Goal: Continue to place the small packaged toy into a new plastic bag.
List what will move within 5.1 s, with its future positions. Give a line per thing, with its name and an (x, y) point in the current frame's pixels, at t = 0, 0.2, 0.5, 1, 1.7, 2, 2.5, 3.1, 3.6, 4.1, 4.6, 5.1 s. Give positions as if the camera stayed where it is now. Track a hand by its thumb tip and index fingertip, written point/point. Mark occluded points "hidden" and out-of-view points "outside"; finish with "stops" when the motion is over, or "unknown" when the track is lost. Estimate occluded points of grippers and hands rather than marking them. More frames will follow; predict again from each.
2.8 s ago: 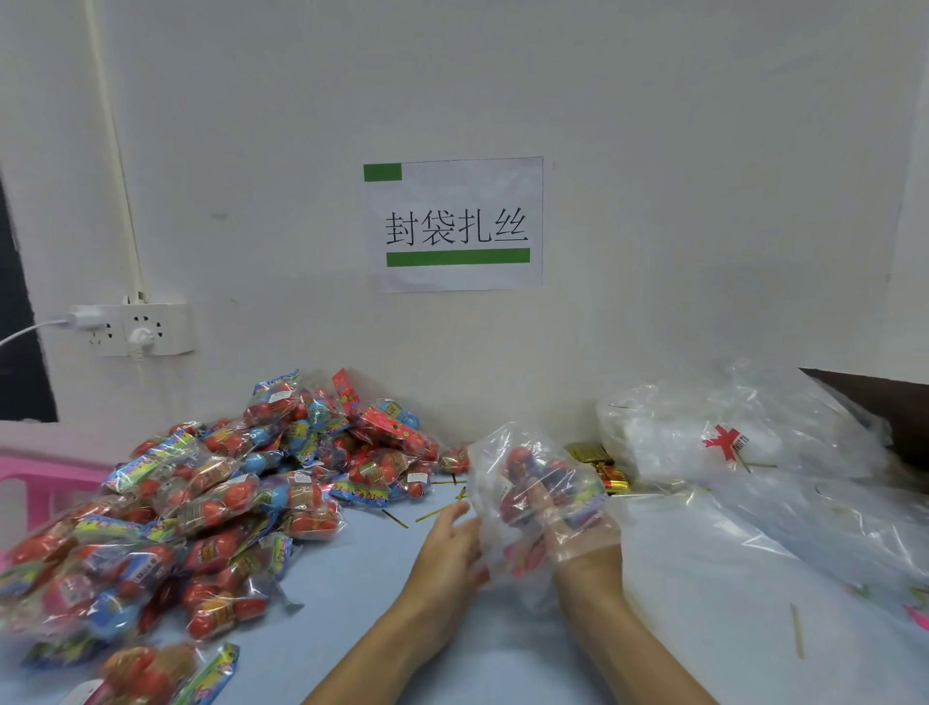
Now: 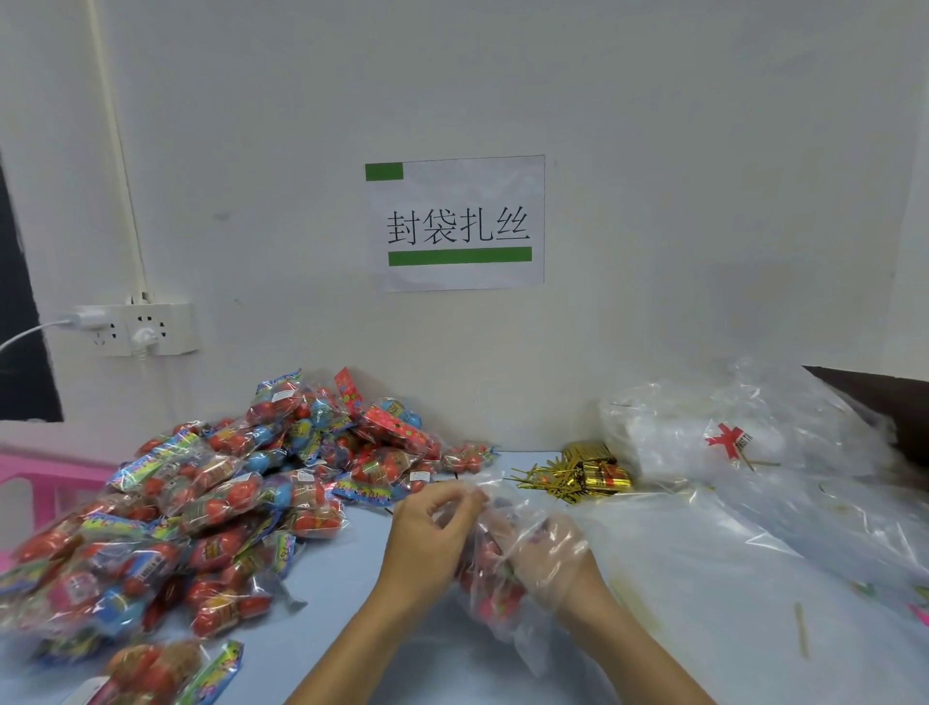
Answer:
clear plastic bag: (515, 567) (521, 559) (484, 515) (448, 517) (475, 499) (483, 497) (461, 491) (480, 498) (468, 513) (492, 505) (480, 489) (492, 505)
bunch of packaged toy eggs: hidden (499, 549) (473, 519) (454, 528) (472, 521) (476, 519) (461, 513) (480, 517) (477, 531) (492, 523) (480, 515) (495, 537)
left hand: (482, 487)/(496, 502) (496, 507)/(503, 495) (429, 497)/(440, 508) (387, 496)/(394, 497) (405, 503)/(409, 503) (444, 480)/(433, 446) (411, 474)/(422, 480) (435, 476)/(440, 481) (423, 455)/(418, 478) (466, 495)/(451, 493) (440, 493)/(426, 508) (433, 486)/(438, 498)

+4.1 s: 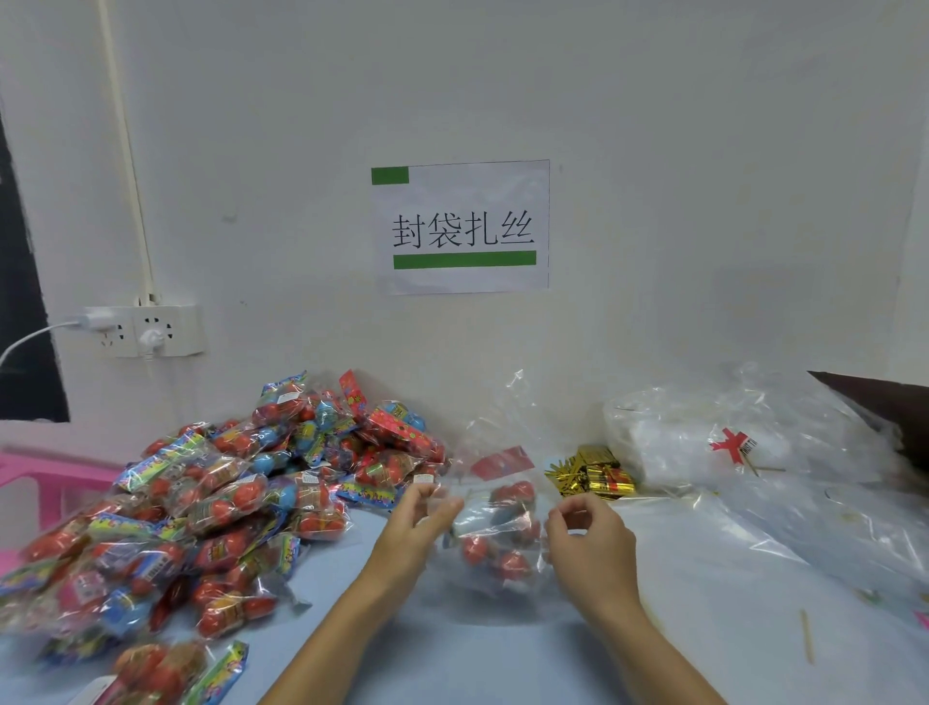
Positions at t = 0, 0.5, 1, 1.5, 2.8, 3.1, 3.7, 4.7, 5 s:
clear plastic bag: (496, 509) (484, 493) (496, 508) (500, 508) (474, 494) (462, 496) (476, 496) (484, 527) (485, 535)
bunch of packaged toy eggs: (496, 526) (484, 519) (499, 540) (504, 543) (470, 516) (464, 514) (479, 511) (486, 548) (487, 560)
left hand: (470, 499)/(456, 496) (445, 496)/(430, 511) (438, 489)/(442, 501) (440, 508)/(445, 514) (436, 514)/(439, 509) (437, 511)/(407, 495) (418, 514)/(421, 518) (415, 497)/(421, 498) (420, 501)/(424, 503)
right hand: (556, 513)/(551, 518) (546, 497)/(549, 509) (554, 504)/(555, 515) (559, 516)/(554, 514) (520, 439)/(519, 457) (502, 445)/(494, 450) (498, 448)/(471, 463) (497, 497)/(493, 496) (520, 503)/(509, 507)

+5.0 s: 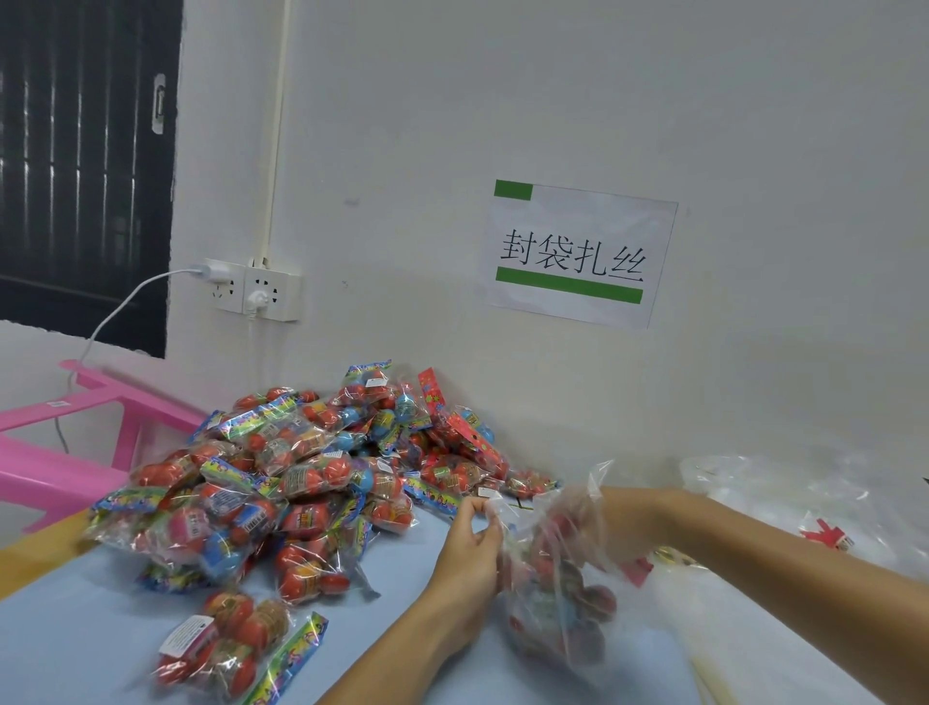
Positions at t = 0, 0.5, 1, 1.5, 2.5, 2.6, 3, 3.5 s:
clear plastic bag: (563, 570) (564, 547) (558, 524) (564, 527) (600, 517) (598, 519) (600, 551) (571, 554)
bunch of packaged toy eggs: (560, 596) (568, 561) (555, 513) (551, 514) (575, 486) (578, 492) (568, 517) (512, 527)
left hand: (501, 517)/(503, 521) (473, 530)/(479, 531) (484, 488)/(504, 508) (506, 490)/(536, 504) (513, 513)/(529, 547) (514, 517)/(523, 548) (517, 490)/(492, 463) (590, 551)/(626, 541)
right hand: (607, 546)/(588, 546) (565, 515)/(579, 527) (565, 471)/(586, 490) (529, 486)/(544, 498) (540, 479)/(561, 496) (543, 491)/(566, 491) (539, 518)/(545, 500) (623, 613)/(596, 549)

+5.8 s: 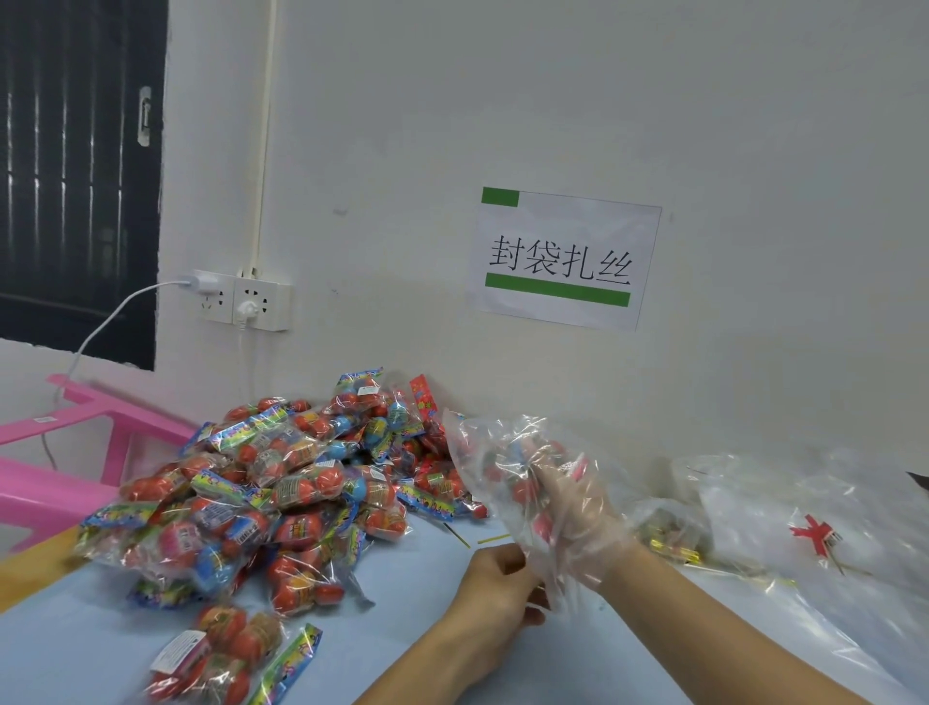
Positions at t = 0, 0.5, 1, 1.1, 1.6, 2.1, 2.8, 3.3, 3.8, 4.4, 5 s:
clear plastic bag: (540, 501) (554, 515) (567, 525) (568, 534) (568, 544) (566, 533) (529, 510) (553, 534) (554, 525) (563, 539) (568, 543)
bunch of packaged toy eggs: hidden hidden (568, 489) (568, 498) (546, 551) (548, 550) (529, 538) (533, 558) (520, 532) (531, 547) (541, 552)
left hand: (552, 554)/(565, 574) (499, 521)/(515, 556) (501, 511)/(509, 553) (500, 513)/(512, 555) (514, 539)/(522, 583) (496, 531)/(521, 569) (476, 545)/(483, 547) (483, 515)/(472, 538) (486, 493)/(499, 499) (515, 544)/(507, 527) (503, 555)/(506, 543)

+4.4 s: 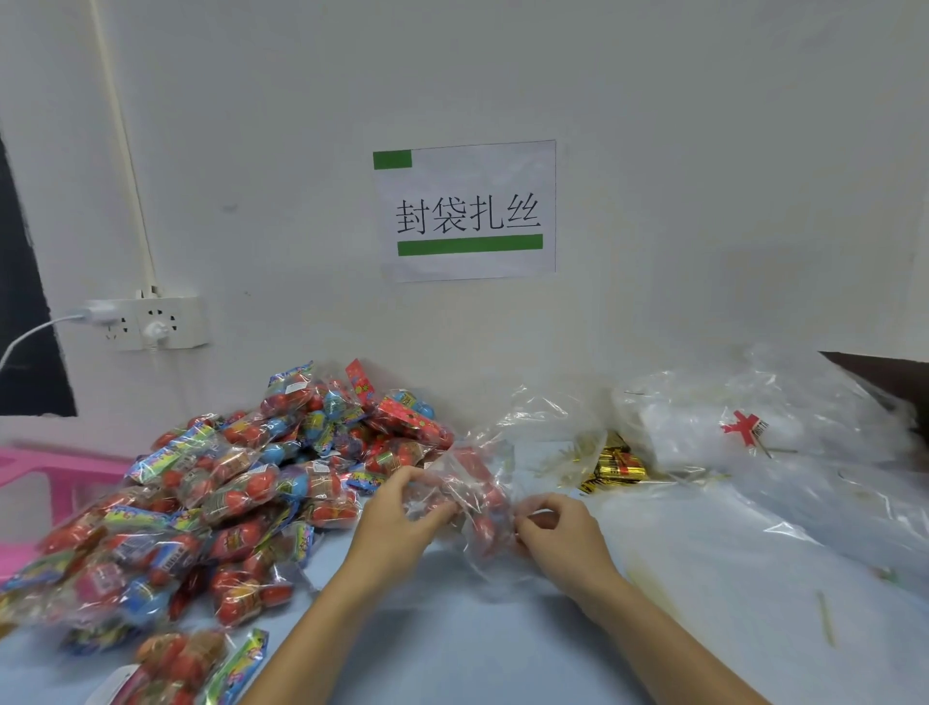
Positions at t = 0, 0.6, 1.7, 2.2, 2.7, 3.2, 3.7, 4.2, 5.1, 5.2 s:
clear plastic bag: (501, 487) (503, 489) (486, 500) (452, 494) (453, 496) (454, 508) (432, 515) (401, 518) (410, 543) (403, 543)
bunch of packaged toy eggs: (472, 501) (481, 504) (476, 500) (452, 504) (451, 501) (459, 517) (458, 519) (445, 524) (431, 555) (428, 555)
left hand: (454, 503)/(443, 489) (447, 515)/(446, 504) (453, 501)/(457, 528) (390, 517)/(406, 506) (387, 515)/(404, 510) (391, 508)/(406, 507) (392, 507)/(409, 505) (389, 511)/(405, 498) (469, 459)/(475, 461) (479, 456)/(487, 458)
right hand: (524, 524)/(510, 521) (481, 528)/(495, 517) (495, 528)/(504, 549) (523, 512)/(513, 532) (577, 468)/(562, 483) (525, 515)/(511, 519) (541, 508)/(523, 519) (487, 494)/(507, 524) (482, 513)/(476, 541) (479, 518)/(447, 523)

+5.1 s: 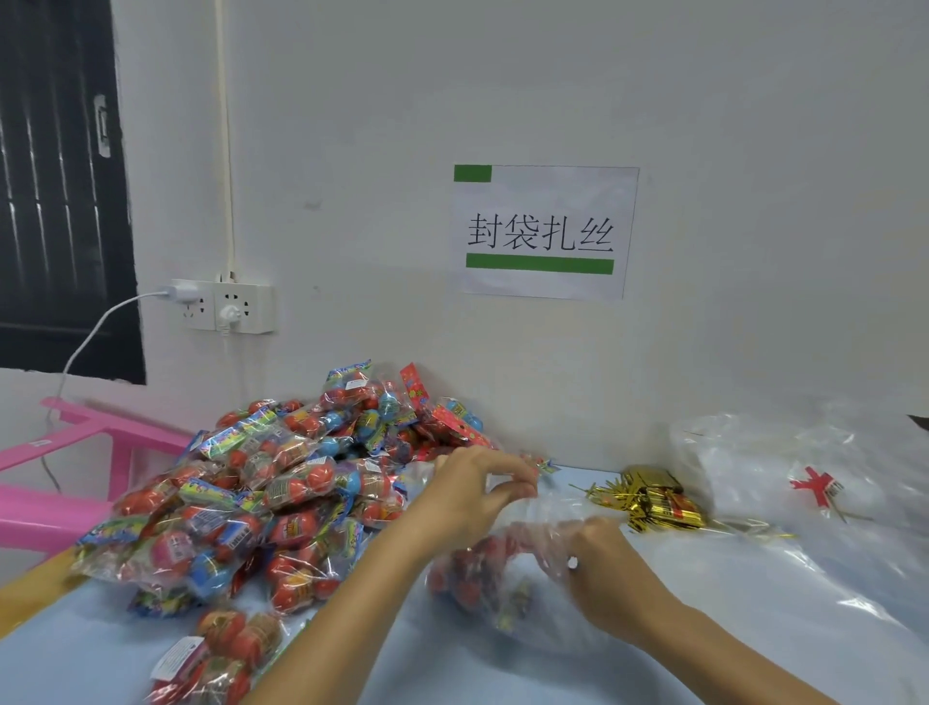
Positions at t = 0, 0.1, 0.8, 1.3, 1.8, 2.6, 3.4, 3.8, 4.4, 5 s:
clear plastic bag: (520, 567) (520, 567) (519, 486) (565, 459) (578, 466) (695, 573) stops
bunch of packaged toy eggs: (486, 574) (485, 574) (465, 514) (495, 501) (522, 505) (623, 563) stops
toy egg packet with blue header: (363, 481) (363, 481) (363, 481) (363, 481) (363, 481) (363, 481) (402, 469) (509, 493) (529, 546) (510, 586)
toy egg packet with red header: (379, 510) (379, 510) (379, 510) (379, 510) (379, 510) (379, 510) (379, 510) (379, 510) (397, 496) (422, 523)
left hand: (533, 481)/(538, 484) (545, 479)/(552, 483) (457, 404)/(466, 412) (454, 390)/(463, 400) (475, 418)/(480, 424) (544, 514)/(537, 490) (415, 440)/(416, 447) (481, 457)/(493, 456) (443, 483)/(462, 479) (445, 511)/(420, 525)
right hand: (539, 538)/(530, 566) (537, 543)/(502, 543) (638, 468)/(596, 446) (560, 452)/(560, 466) (605, 450)/(601, 460) (812, 520)/(796, 470) (558, 610)/(520, 539) (534, 585)/(548, 492) (571, 559)/(556, 527) (533, 593)/(518, 588)

